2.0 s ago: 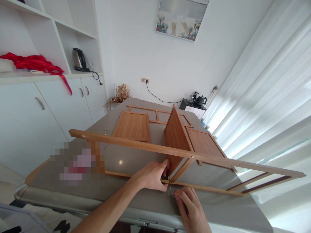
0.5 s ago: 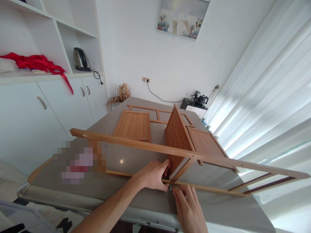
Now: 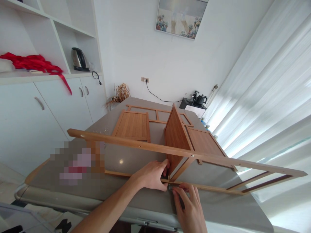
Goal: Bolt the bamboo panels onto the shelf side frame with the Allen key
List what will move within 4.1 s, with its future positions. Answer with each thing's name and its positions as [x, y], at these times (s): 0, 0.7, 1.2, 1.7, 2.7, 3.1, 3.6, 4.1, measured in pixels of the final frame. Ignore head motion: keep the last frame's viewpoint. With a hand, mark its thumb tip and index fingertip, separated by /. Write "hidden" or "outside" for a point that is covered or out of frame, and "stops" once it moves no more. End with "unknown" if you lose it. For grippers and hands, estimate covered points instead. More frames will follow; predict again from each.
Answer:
right hand: [177, 192]/[174, 190] [177, 192]/[173, 192] [178, 193]/[173, 193] [176, 194]/[170, 190] [176, 197]/[169, 190] [178, 197]/[171, 191] [176, 194]/[170, 189] [176, 194]/[168, 188]

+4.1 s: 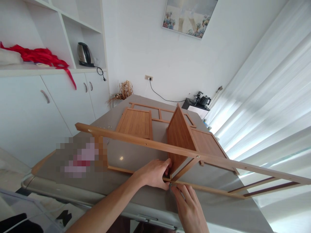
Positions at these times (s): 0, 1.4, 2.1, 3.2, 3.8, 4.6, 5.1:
right hand: [178, 194]/[170, 187] [178, 193]/[176, 188] [181, 194]/[175, 190] [181, 195]/[173, 188] [179, 193]/[177, 193] [180, 194]/[174, 191] [179, 195]/[171, 189]

